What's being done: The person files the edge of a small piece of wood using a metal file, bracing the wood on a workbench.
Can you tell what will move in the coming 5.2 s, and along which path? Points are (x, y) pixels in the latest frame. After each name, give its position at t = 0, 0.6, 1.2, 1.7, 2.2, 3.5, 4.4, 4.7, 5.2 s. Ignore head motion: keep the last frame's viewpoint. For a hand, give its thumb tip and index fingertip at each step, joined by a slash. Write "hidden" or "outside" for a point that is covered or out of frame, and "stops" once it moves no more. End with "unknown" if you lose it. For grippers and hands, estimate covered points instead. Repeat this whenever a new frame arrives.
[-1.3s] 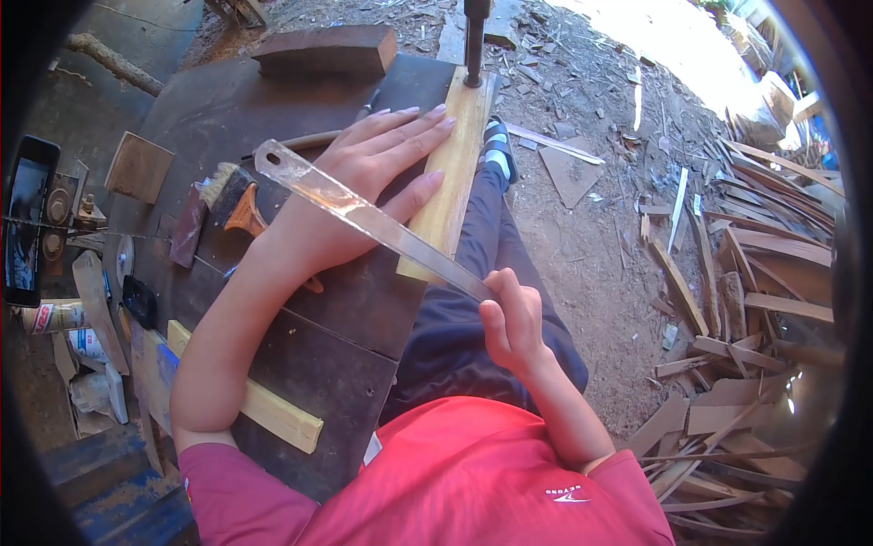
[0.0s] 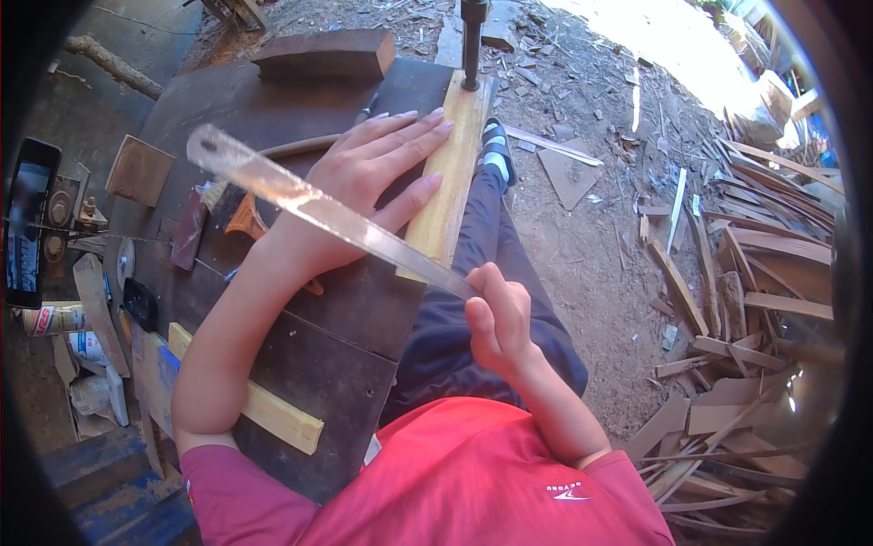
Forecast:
long flat metal file: (341, 221) (322, 196) (340, 216) (345, 221) (346, 207) (382, 228) (389, 229) (420, 218) (411, 212)
right hand: (459, 302)/(468, 295) (445, 284)/(458, 280) (463, 293)/(472, 285) (463, 294)/(474, 282) (462, 292)/(477, 285) (468, 298)/(487, 285) (473, 299)/(488, 284) stops

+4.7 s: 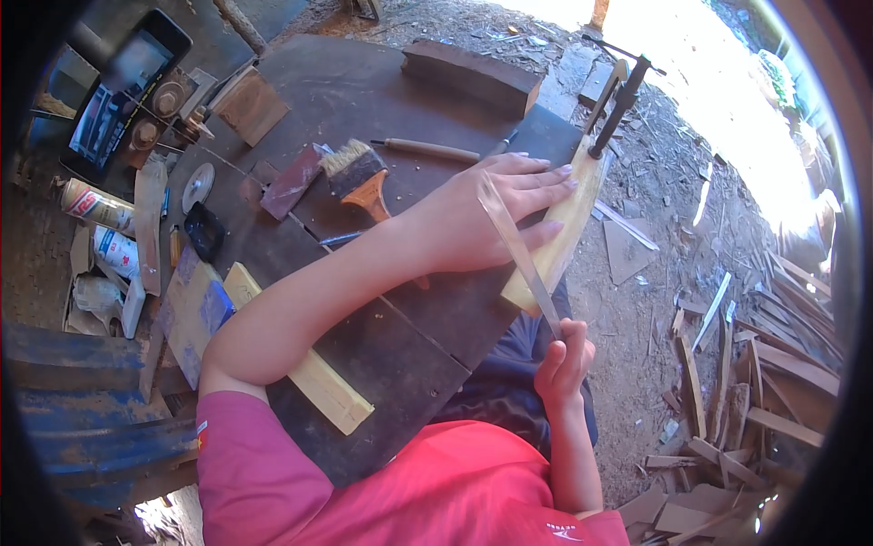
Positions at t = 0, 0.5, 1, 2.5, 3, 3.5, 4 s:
long flat metal file: (520, 254) (516, 246) (514, 245) (540, 261) (540, 253) (527, 233) (512, 227)

